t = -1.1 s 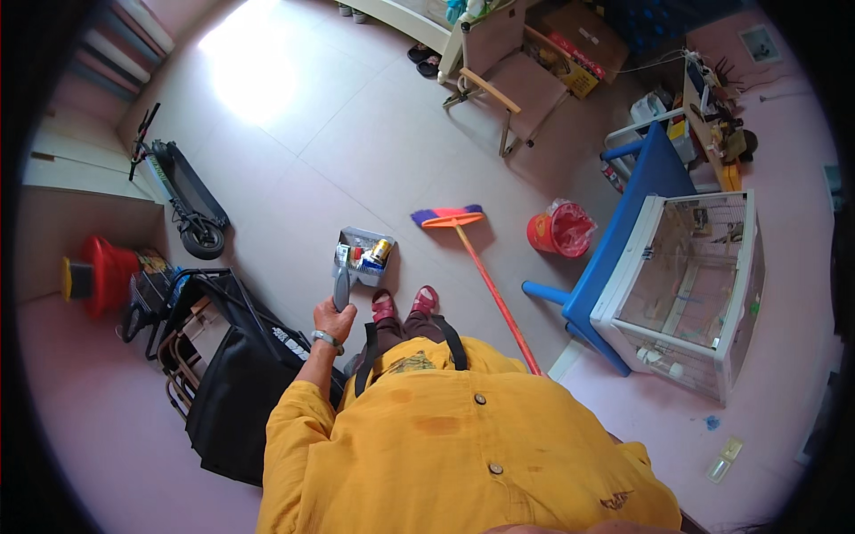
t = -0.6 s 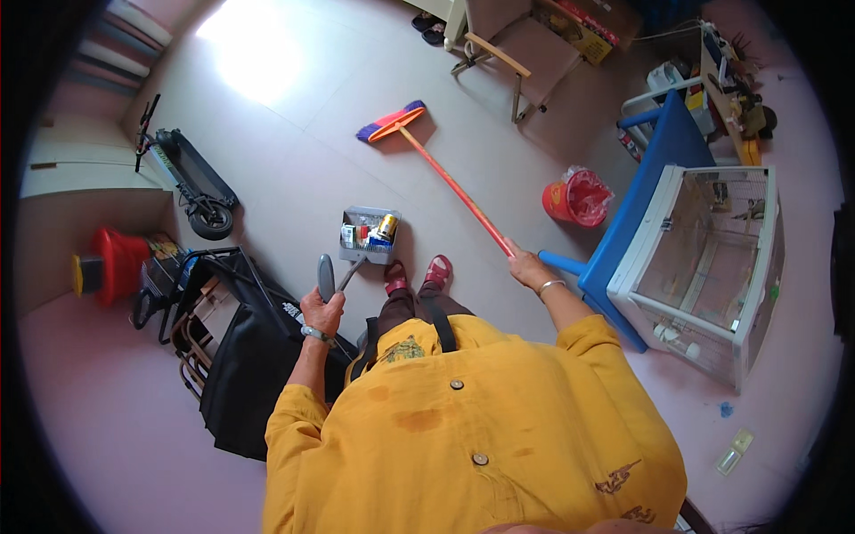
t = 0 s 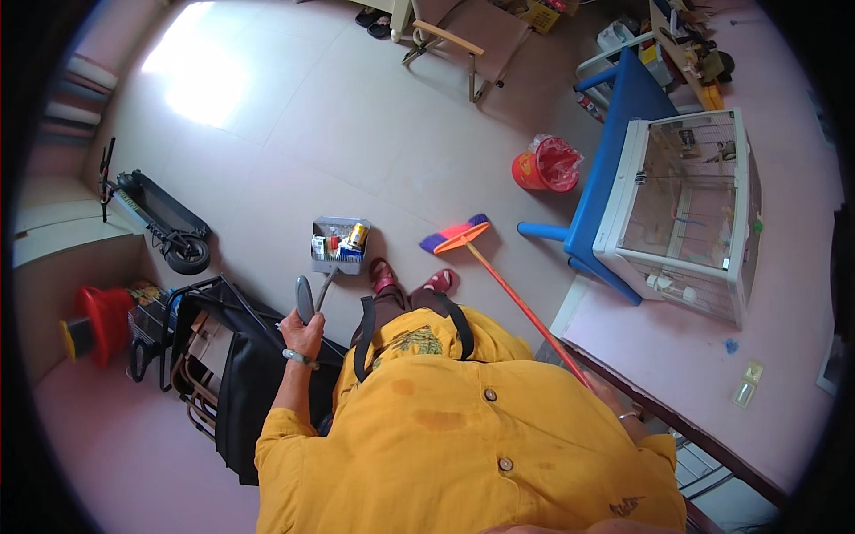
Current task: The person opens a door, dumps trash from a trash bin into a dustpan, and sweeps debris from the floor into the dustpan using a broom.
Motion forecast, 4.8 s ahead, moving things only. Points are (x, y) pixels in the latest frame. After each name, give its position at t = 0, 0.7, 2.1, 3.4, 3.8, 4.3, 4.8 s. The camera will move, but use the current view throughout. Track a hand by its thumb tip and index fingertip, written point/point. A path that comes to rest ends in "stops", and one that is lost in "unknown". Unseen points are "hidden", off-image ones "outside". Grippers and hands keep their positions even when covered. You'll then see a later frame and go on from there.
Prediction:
orange broom with purple bristles: (500, 280) (434, 187) (501, 296) (488, 242) (493, 248) (467, 220) (447, 206)
gray long-handled dustpan with trash: (339, 246) (347, 270) (389, 279) (400, 260) (388, 264) (395, 263) (392, 270)
left hand: (319, 310)/(317, 316) (318, 334)/(318, 338) (327, 346)/(325, 349) (331, 327)/(329, 331) (326, 330)/(324, 333) (325, 335)/(323, 338) (316, 346)/(315, 348)
right hand: (589, 386)/(587, 365) (514, 277)/(509, 256) (560, 394)/(559, 379) (502, 307)/(499, 290) (520, 322)/(517, 305) (510, 319)/(503, 309) (468, 240)/(462, 233)

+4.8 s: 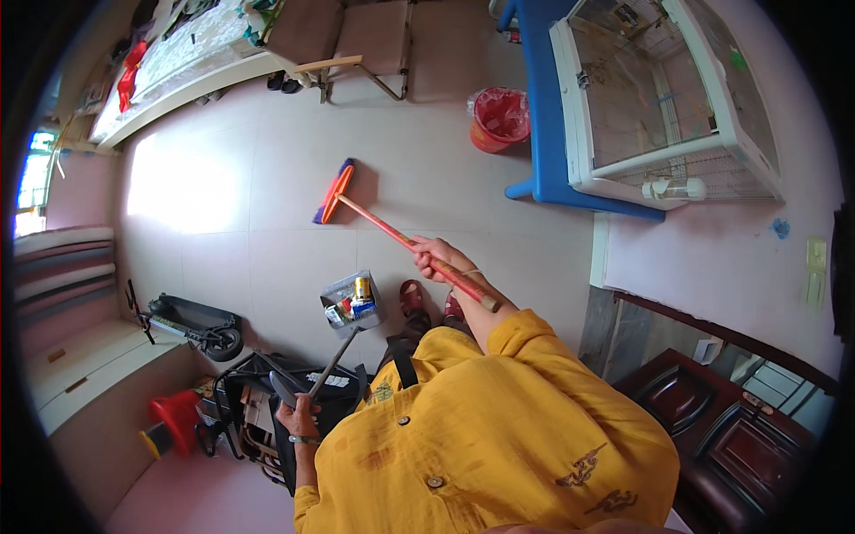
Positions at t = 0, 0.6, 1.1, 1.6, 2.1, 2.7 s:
orange broom with purple bristles: (379, 224) (514, 279) (437, 212) (418, 192) (516, 280) (457, 260)
gray long-handled dustpan with trash: (351, 304) (350, 293) (358, 272) (357, 292) (365, 296) (364, 274)
left hand: (304, 391)/(306, 393) (304, 362)/(304, 366) (300, 362)/(299, 364) (301, 375)/(300, 377) (302, 350)/(301, 349) (295, 354)/(294, 355)
right hand: (413, 246)/(408, 241) (563, 344)/(556, 337) (478, 274)/(473, 265) (437, 231)/(433, 224) (537, 358)/(534, 340) (498, 335)/(491, 308)

